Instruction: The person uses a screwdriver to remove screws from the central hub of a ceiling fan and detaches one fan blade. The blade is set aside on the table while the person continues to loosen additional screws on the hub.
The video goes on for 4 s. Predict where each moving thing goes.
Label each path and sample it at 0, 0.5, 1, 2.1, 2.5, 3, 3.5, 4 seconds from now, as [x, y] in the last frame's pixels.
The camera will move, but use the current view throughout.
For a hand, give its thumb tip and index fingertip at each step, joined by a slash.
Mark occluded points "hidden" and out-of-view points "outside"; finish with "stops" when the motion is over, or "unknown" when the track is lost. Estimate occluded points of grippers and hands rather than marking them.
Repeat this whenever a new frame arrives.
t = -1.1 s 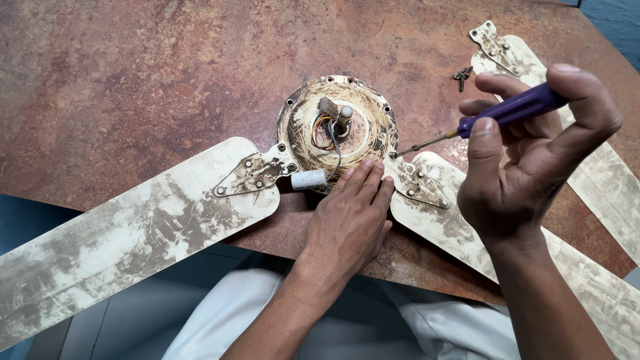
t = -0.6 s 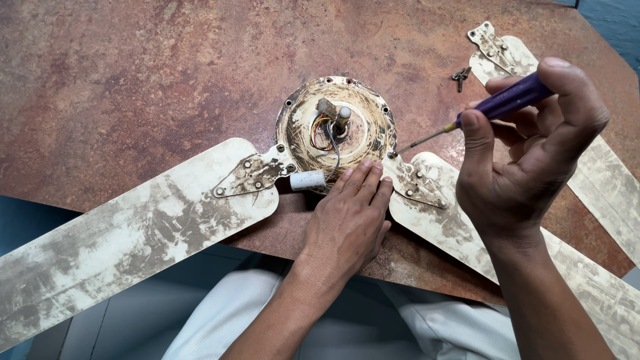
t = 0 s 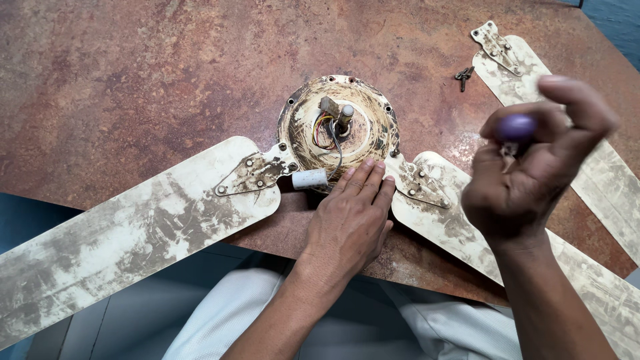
purple-handled screwdriver: [512, 140] [446, 161] [444, 166] [444, 168] [444, 168] [467, 160] [473, 154] [484, 144]
right hand: [495, 133]/[524, 103] [390, 151]/[416, 151] [388, 157]/[401, 151] [396, 160]/[401, 151] [397, 160]/[401, 150] [427, 145]/[429, 141] [434, 146]/[438, 141] [457, 145]/[460, 142]

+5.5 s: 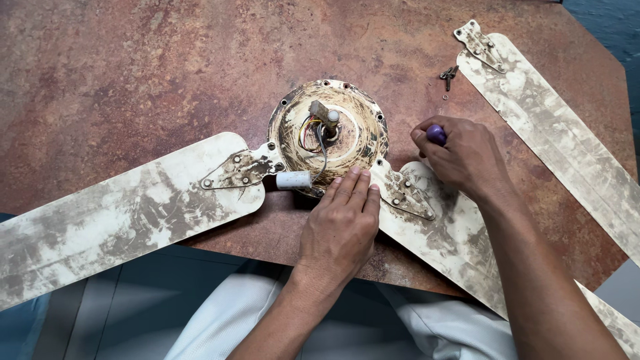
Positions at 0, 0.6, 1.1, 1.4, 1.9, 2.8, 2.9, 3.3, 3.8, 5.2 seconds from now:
purple-handled screwdriver: [452, 146] [470, 142] [513, 107] [482, 126] [473, 137] [462, 137] [458, 138] [455, 138] [454, 139] [440, 138]
left hand: [363, 208]/[373, 185] [367, 208]/[376, 182] [379, 216]/[375, 178] [377, 206]/[368, 187] [374, 201]/[370, 183] [379, 207]/[369, 190] [378, 206]/[369, 191] [381, 209]/[367, 199] [382, 211]/[366, 203] [370, 208]/[360, 217]
right hand: [414, 140]/[417, 137] [441, 129]/[444, 130] [499, 105]/[531, 95] [478, 119]/[522, 73] [460, 127]/[508, 88] [454, 137]/[511, 101] [450, 138]/[507, 103] [445, 140]/[503, 104] [441, 141]/[498, 105] [429, 129]/[460, 107]

